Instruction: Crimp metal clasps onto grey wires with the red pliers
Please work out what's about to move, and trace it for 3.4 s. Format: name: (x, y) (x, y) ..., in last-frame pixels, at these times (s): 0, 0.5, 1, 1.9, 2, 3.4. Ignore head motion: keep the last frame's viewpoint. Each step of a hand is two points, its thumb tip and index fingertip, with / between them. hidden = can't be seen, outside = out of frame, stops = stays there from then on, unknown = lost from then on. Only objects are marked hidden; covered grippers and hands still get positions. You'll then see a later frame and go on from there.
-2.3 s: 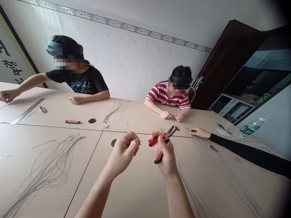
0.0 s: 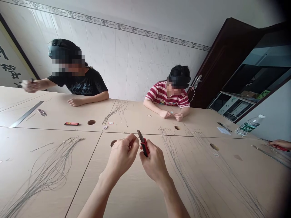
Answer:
red and black pliers: (144, 143) (144, 142) (145, 142) (145, 142) (146, 142) (154, 145)
thin grey wire with clasp: (136, 138) (136, 139) (129, 146) (135, 136) (136, 136) (140, 143)
right hand: (144, 153)/(142, 152) (145, 152)/(144, 152) (145, 152)/(146, 153) (144, 152)/(144, 150) (142, 151)/(143, 148) (144, 143)/(145, 146)

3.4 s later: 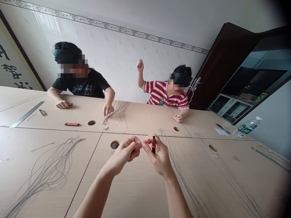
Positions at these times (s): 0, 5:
red and black pliers: (154, 145) (179, 131)
thin grey wire with clasp: (140, 144) (194, 158)
right hand: (144, 143)/(145, 146) (177, 134)/(178, 133)

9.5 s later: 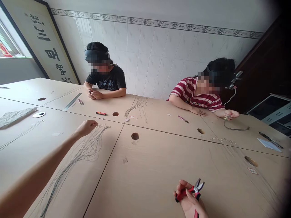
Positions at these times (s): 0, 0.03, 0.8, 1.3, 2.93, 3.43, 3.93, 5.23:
red and black pliers: (194, 193) (194, 193) (175, 191) (140, 193) hidden (259, 183) (181, 154) (178, 147)
thin grey wire with clasp: (75, 150) (75, 150) (83, 159) (131, 183) hidden (179, 186) (174, 182) (168, 161)
left hand: (97, 120)/(95, 123) (98, 120)/(95, 123) (108, 137)/(106, 143) (133, 181)/(128, 196) unknown
right hand: (189, 189)/(183, 183) (189, 190)/(182, 183) (168, 187)/(168, 190) (138, 179)/(136, 189) unknown

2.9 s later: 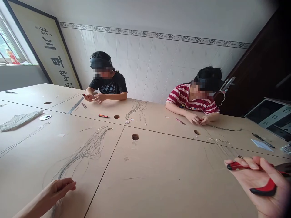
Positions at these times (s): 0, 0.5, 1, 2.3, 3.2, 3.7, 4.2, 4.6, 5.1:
red and black pliers: hidden (236, 168) (174, 147) (172, 142) (164, 143) (167, 140) stops
thin grey wire with clasp: hidden (173, 176) (168, 170) (164, 153) (160, 160) (161, 153) (161, 152) (161, 159) (161, 158)

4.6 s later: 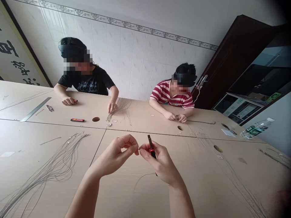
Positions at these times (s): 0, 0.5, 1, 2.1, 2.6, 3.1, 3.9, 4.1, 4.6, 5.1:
left hand: (138, 145)/(136, 151) (140, 147)/(139, 154) (138, 145)/(137, 152) (140, 147)/(138, 153) (140, 147)/(138, 155) (140, 149)/(138, 156) (140, 146)/(138, 151) (140, 145)/(139, 151) (138, 140)/(139, 147) (148, 144)/(148, 146)
right hand: (141, 149)/(141, 155) (142, 149)/(144, 157) (144, 150)/(145, 156) (143, 150)/(143, 157) (143, 150)/(144, 158) (143, 151)/(144, 159) (146, 150)/(146, 151) (146, 150)/(146, 152) (144, 146)/(147, 152) (148, 141)/(149, 145)

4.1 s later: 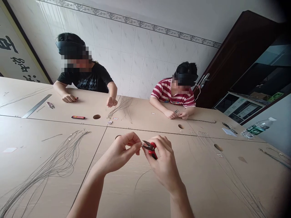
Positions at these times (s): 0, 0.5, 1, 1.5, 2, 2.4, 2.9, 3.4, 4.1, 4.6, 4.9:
red and black pliers: (151, 148) (158, 146) (158, 147) (156, 147) (155, 147) (158, 147) (160, 148) stops
thin grey wire with clasp: (145, 172) (146, 171) (145, 170) (144, 171) (141, 167) (142, 167) stops
left hand: (142, 143)/(140, 149) (140, 137)/(140, 144) (149, 142)/(149, 144) (145, 138)/(143, 144) (142, 136)/(139, 146) (145, 141)/(143, 150) (143, 143)/(142, 152) (142, 141)/(138, 151) (146, 143)/(143, 147) (142, 141)/(144, 142) (143, 142)/(143, 147)
right hand: (148, 148)/(147, 150) (146, 143)/(149, 149) (150, 139)/(150, 142) (147, 139)/(148, 143) (146, 138)/(144, 142) (151, 137)/(148, 143) (151, 141)/(148, 144) (146, 146)/(146, 150) (147, 144)/(150, 153) (149, 144)/(151, 153) (149, 145)/(153, 153)

